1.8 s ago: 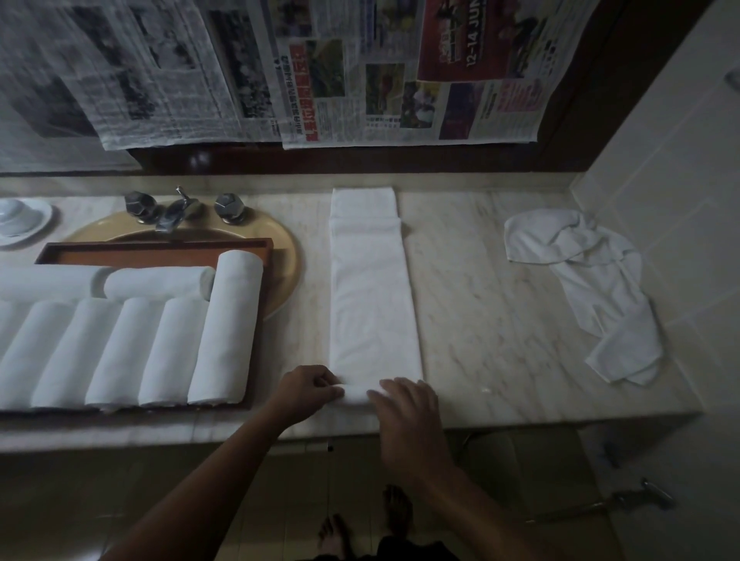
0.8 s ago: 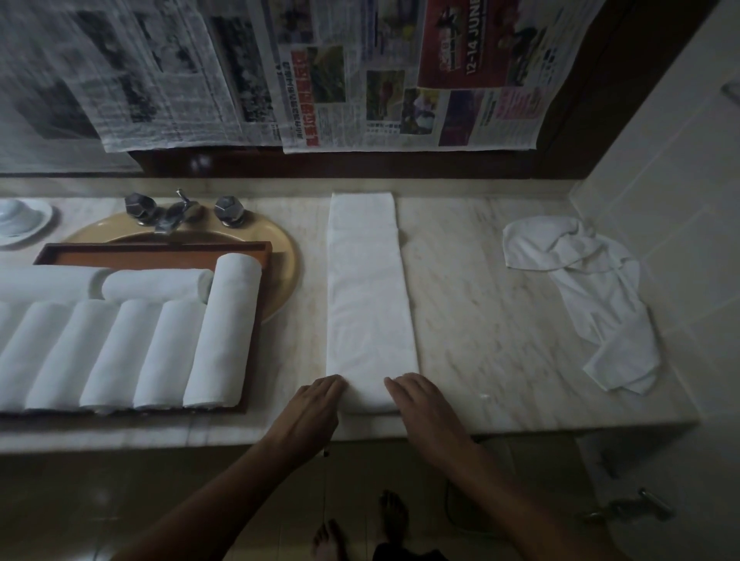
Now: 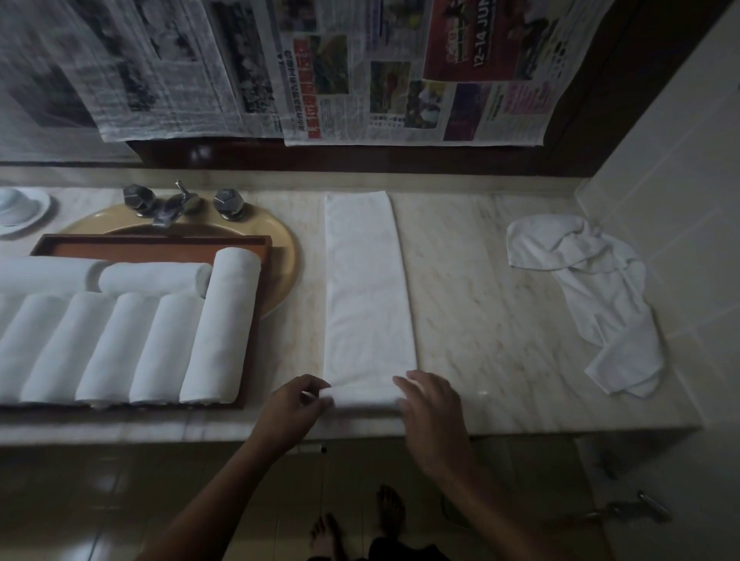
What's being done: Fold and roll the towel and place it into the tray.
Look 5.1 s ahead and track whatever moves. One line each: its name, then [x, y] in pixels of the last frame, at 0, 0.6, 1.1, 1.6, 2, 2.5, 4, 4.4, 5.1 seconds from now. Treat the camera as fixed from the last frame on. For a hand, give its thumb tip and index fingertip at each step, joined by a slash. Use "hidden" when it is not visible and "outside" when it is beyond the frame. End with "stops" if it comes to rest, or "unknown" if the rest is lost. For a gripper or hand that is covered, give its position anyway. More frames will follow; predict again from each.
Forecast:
white towel (folded, then rolled): [367, 304] [366, 297] [365, 319] [364, 316] [364, 311] [365, 322] [368, 331] [369, 339] [369, 328]
left hand: [330, 398]/[329, 392] [344, 408]/[355, 357] [338, 422]/[344, 400] [334, 400]/[330, 391] [352, 417]/[351, 374] [343, 416]/[346, 373] [357, 410]/[350, 377] [351, 405]/[351, 403] [346, 419]/[350, 364]
right hand: [405, 401]/[398, 382] [388, 404]/[376, 361] [397, 419]/[386, 392] [397, 404]/[391, 385] [389, 421]/[376, 373] [384, 411]/[379, 371] [376, 407]/[380, 374] [384, 407]/[383, 389] [391, 409]/[371, 359]

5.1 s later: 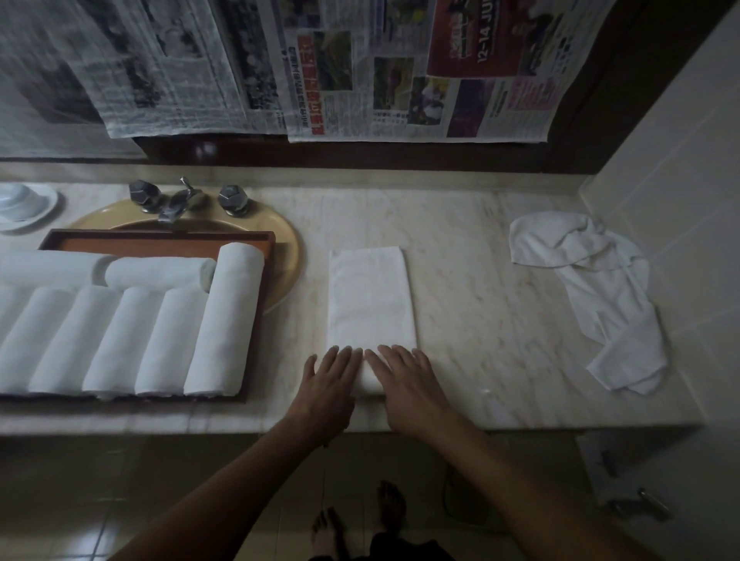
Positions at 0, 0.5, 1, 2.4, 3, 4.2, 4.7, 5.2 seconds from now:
white towel (folded, then rolled): [371, 324] [371, 355] [371, 348] [371, 372] [372, 367] [373, 363] [376, 356] [372, 374]
left hand: [348, 413]/[352, 359] [351, 431]/[353, 403] [353, 399]/[351, 379] [357, 431]/[349, 392] [356, 414]/[347, 365] [352, 368]/[343, 366] [354, 369]/[345, 342] [364, 398]/[363, 367]
right hand: [392, 404]/[373, 354] [381, 426]/[383, 393] [391, 431]/[378, 388] [382, 427]/[379, 383] [390, 441]/[375, 379] [374, 396]/[369, 353] [381, 405]/[366, 343] [380, 405]/[369, 355]

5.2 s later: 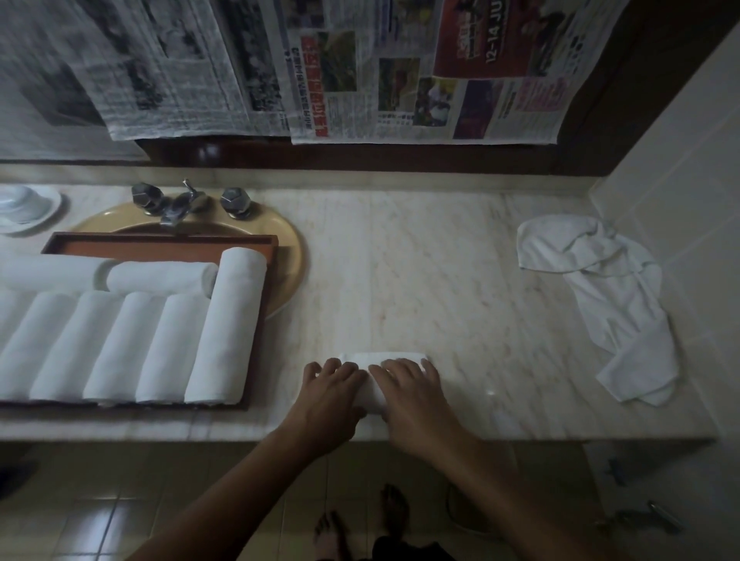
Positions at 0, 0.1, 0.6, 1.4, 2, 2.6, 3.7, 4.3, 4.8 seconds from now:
white towel (folded, then rolled): [376, 383] [377, 381] [372, 364] [356, 344] [168, 258] [70, 227] [77, 242] [73, 243] [65, 240]
left hand: [367, 408]/[366, 375] [368, 403]/[367, 367] [362, 356]/[353, 364] [329, 329]/[322, 313] [112, 232]/[120, 235] [11, 202]/[27, 201] [28, 234]/[33, 235] [3, 336]/outside outside
right hand: [384, 415]/[372, 364] [393, 428]/[375, 370] [385, 391]/[374, 342] [387, 357]/[385, 322] [192, 252]/[208, 240] [75, 200]/[125, 212] [108, 243]/[115, 223] [77, 246]/[56, 229] [87, 240]/[80, 225]

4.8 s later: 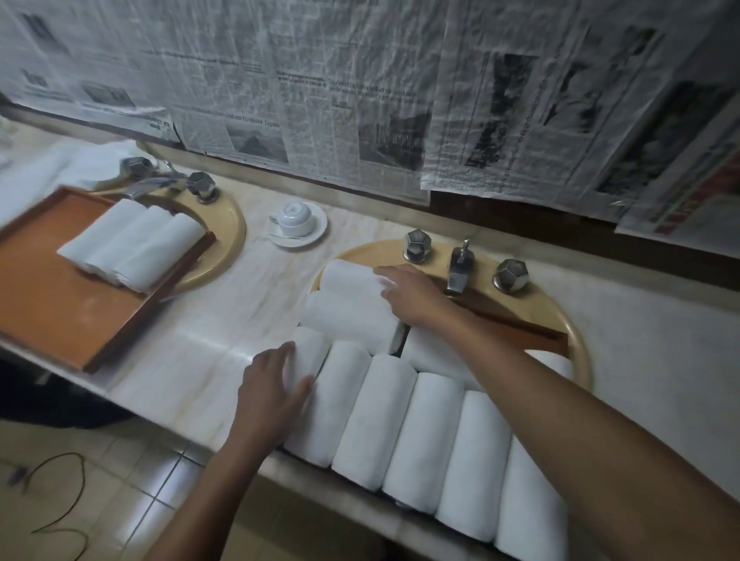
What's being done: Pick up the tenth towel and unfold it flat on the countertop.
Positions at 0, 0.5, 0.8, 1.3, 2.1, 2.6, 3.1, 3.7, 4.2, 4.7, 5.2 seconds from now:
left hand: [311, 377]/[289, 343] [470, 360]/[460, 342] [690, 430]/[694, 411] outside outside unknown
right hand: [385, 291]/[375, 270] [581, 397]/[568, 371] outside outside outside unknown

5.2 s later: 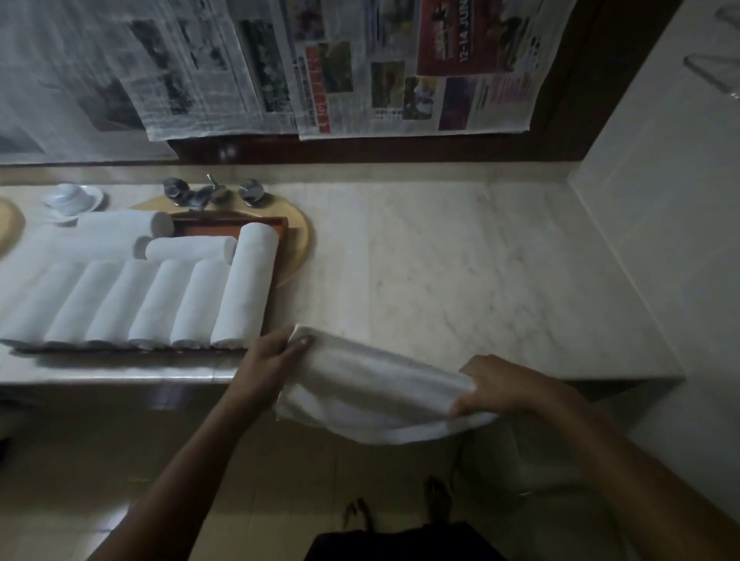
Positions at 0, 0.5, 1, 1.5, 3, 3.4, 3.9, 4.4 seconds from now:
loose white towel: [376, 391] [401, 407] [407, 290] [402, 247] [398, 264] [399, 278] [400, 276] [403, 286]
left hand: [310, 335]/[316, 348] [317, 368]/[312, 379] [330, 204]/[323, 217] [337, 156]/[336, 153] [395, 255]/[390, 237] [393, 288]/[384, 268] [382, 324]/[375, 299] [385, 355]/[376, 327]
right hand: [445, 413]/[458, 397] [482, 379]/[501, 389] [478, 205]/[495, 219] [457, 157]/[462, 157] [406, 255]/[409, 238] [413, 290]/[417, 269] [414, 313]/[417, 290] [424, 343]/[429, 318]

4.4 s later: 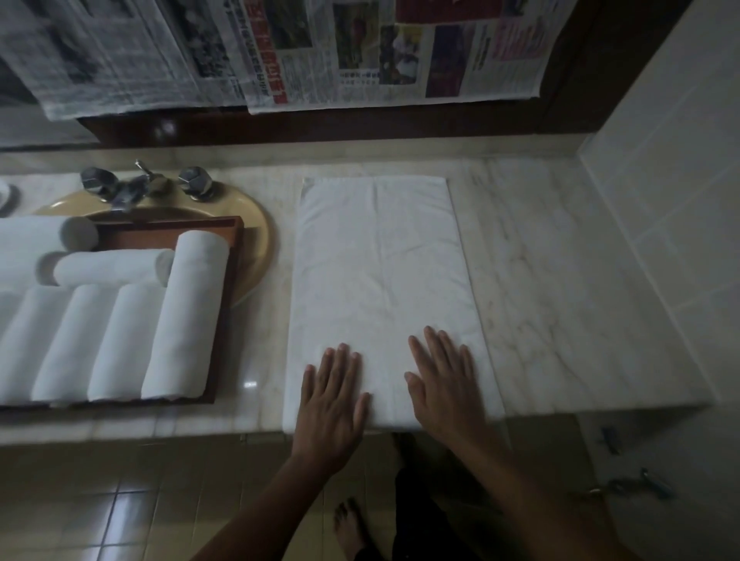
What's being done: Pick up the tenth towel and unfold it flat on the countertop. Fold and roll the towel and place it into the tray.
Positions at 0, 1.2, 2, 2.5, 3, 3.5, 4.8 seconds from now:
loose white towel: [385, 303] [382, 305] [389, 285] [359, 274] [349, 280] stops
left hand: [364, 395]/[352, 357] [478, 308]/[467, 295] [471, 258]/[466, 264] [342, 271]/[342, 270] [312, 288]/[308, 293] [311, 273]/[305, 284] [320, 301]/[310, 308]
right hand: [411, 374]/[417, 340] [443, 182]/[449, 178] [445, 151]/[438, 150] [340, 150]/[344, 151] [328, 184]/[337, 186] [372, 173]/[379, 177] [325, 213]/[317, 198]

